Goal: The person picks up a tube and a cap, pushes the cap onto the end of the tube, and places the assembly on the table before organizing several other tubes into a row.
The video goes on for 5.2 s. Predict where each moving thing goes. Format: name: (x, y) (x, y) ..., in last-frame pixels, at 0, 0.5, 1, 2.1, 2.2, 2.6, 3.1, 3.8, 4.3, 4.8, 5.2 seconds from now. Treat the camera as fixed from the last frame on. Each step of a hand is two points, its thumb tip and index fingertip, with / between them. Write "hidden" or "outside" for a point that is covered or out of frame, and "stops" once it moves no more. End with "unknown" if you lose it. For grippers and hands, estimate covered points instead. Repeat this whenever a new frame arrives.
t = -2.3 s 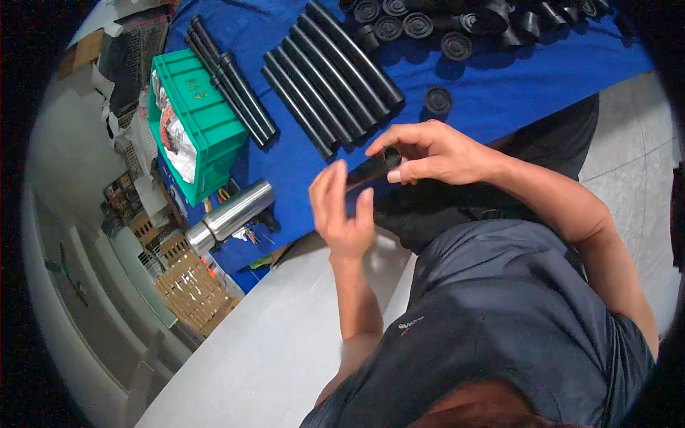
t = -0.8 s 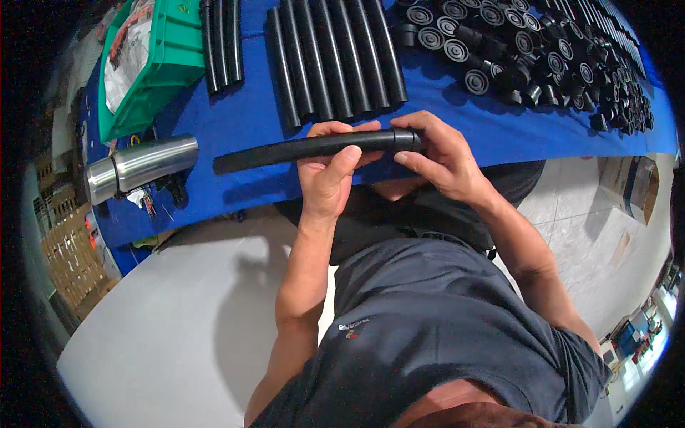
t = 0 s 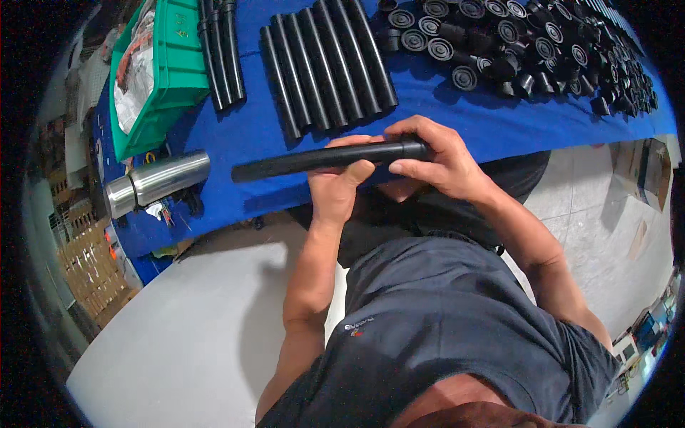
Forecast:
black plastic tube: (330, 157) (350, 152) (349, 154) (356, 153) (357, 153) (355, 155) (356, 152) (352, 154) stops
black round end cap: (417, 148) (435, 143) (435, 149) (440, 139) (442, 141) (438, 145) (440, 139) (429, 148) (427, 152) (431, 144) (433, 145)
left hand: (363, 159)/(358, 135) (330, 164)/(331, 138) (326, 164)/(329, 138) (348, 166)/(347, 137) (347, 165)/(347, 137) (346, 168)/(341, 139) (351, 165)/(343, 138) (342, 167)/(336, 141) (349, 164)/(342, 139) (351, 162)/(347, 138) (356, 162)/(351, 137)
right hand: (398, 164)/(393, 132) (413, 160)/(414, 132) (413, 169)/(419, 144) (417, 153)/(422, 131) (417, 155)/(422, 132) (419, 166)/(417, 124) (418, 154)/(418, 136) (406, 163)/(406, 138) (405, 167)/(406, 138) (409, 160)/(408, 134) (411, 159)/(410, 137)

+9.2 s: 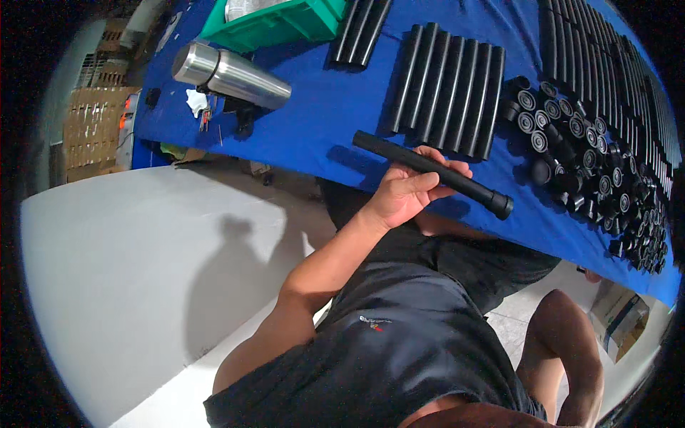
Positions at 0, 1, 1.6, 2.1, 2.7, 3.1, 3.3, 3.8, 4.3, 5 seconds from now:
black plastic tube: (431, 169) (434, 173) (437, 186) (459, 119) outside outside stops
black round end cap: (500, 204) (503, 203) (514, 211) (524, 119) outside outside stops
black plastic tube: (405, 78) (405, 78) (405, 78) (405, 78) (405, 78) (405, 78) (405, 78) (405, 78) (405, 78) (386, 75)
left hand: (434, 176)/(440, 157) (427, 179)/(435, 156) (385, 176)/(387, 154) (434, 130)/(444, 102) outside outside outside outside outside (384, 91)/(374, 69)
right hand: (616, 329)/(608, 332) (473, 210)/(479, 185) (482, 214)/(486, 197) (484, 220)/(500, 180) (486, 221)/(492, 206) (486, 225)/(492, 210) (486, 224)/(494, 209) (488, 220)/(494, 205) (494, 207)/(499, 194) (492, 208)/(496, 193)

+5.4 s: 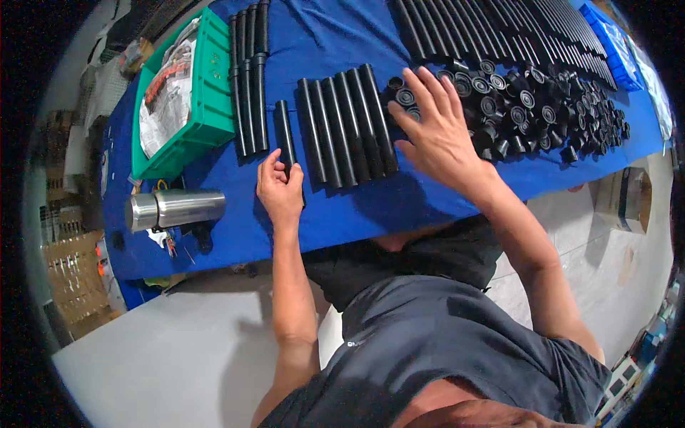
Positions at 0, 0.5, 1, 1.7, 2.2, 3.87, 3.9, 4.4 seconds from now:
black plastic tube: (288, 152) (289, 153) (289, 152) (290, 153) (279, 172) (375, 210) stops
black round end cap: (393, 119) (399, 112) (433, 185) (420, 166) stops
left hand: (295, 164)/(279, 151) (297, 164)/(284, 151) (293, 163)/(281, 150) (296, 162)/(279, 148) (292, 180)/(274, 158) (335, 230)/(340, 218) (340, 234)/(340, 223) (348, 225)/(349, 201)
right hand: (408, 139)/(400, 109) (412, 125)/(404, 98) (424, 202)/(431, 176) (417, 185)/(431, 167) (390, 233)/(390, 214) (392, 226)/(379, 200) stops

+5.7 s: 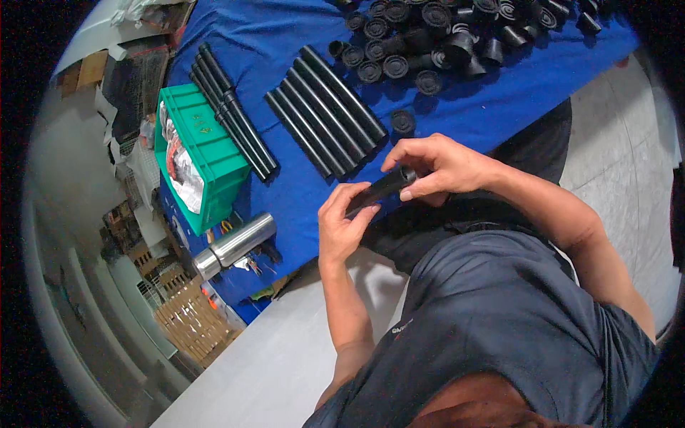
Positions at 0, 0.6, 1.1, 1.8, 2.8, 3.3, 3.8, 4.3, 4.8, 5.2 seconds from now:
black plastic tube: (377, 190) (355, 198) (370, 197) (346, 207) (339, 202) (342, 201) (353, 192) (355, 192) stops
black round end cap: (402, 122) (402, 122) (402, 122) (402, 122) (396, 170) (399, 172) (410, 158) (412, 160) stops
left hand: (375, 206)/(366, 181) (332, 212)/(338, 192) (357, 213)/(359, 188) (358, 207)/(350, 188) (354, 194)/(344, 182) (358, 191)/(351, 179) (345, 201)/(337, 180) (355, 197)/(348, 181) (350, 201)/(344, 185) (354, 203)/(346, 184)
right hand: (405, 197)/(386, 173) (408, 196)/(376, 170) (406, 194)/(387, 174) (409, 192)/(393, 156) (402, 182)/(386, 160) (405, 184)/(390, 160) (404, 179)/(394, 154) (406, 176)/(396, 150) (405, 182)/(399, 157) (402, 179)/(398, 161)

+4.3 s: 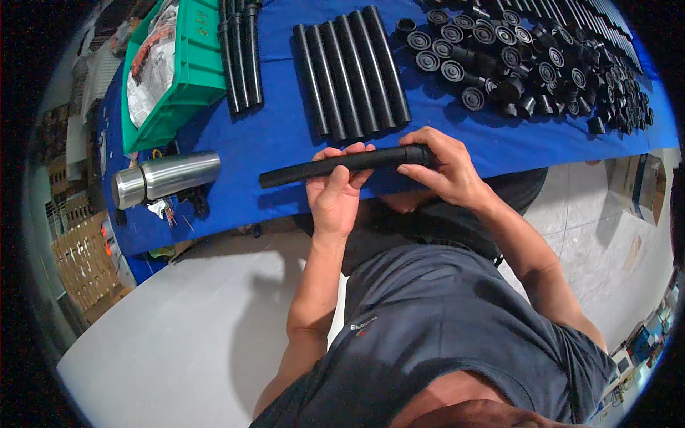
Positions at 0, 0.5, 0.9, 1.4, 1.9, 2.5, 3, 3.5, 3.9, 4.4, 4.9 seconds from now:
black plastic tube: (344, 164) (344, 164) (348, 164) (350, 160) (351, 160) (353, 158) (353, 156) (353, 156) (353, 156) (360, 158) (359, 173)
black round end cap: (420, 155) (419, 159) (418, 159) (422, 159) (429, 159) (430, 159) (423, 161) (423, 156) (424, 157) (435, 152) (431, 159)
left hand: (341, 170)/(337, 150) (334, 172)/(332, 153) (337, 175)/(334, 153) (332, 169)/(331, 146) (340, 167)/(340, 145) (338, 164)/(340, 143) (329, 166)/(334, 144) (328, 165)/(331, 143) (326, 164)/(329, 143) (279, 170)/(272, 151) (356, 187)/(360, 160)
right hand: (404, 168)/(406, 140) (403, 173)/(402, 149) (398, 170)/(398, 152) (399, 176)/(400, 152) (408, 171)/(406, 151) (409, 169)/(409, 149) (404, 171)/(404, 146) (401, 166)/(401, 143) (402, 170)/(403, 146) (416, 165)/(412, 146) (415, 173)/(411, 153)

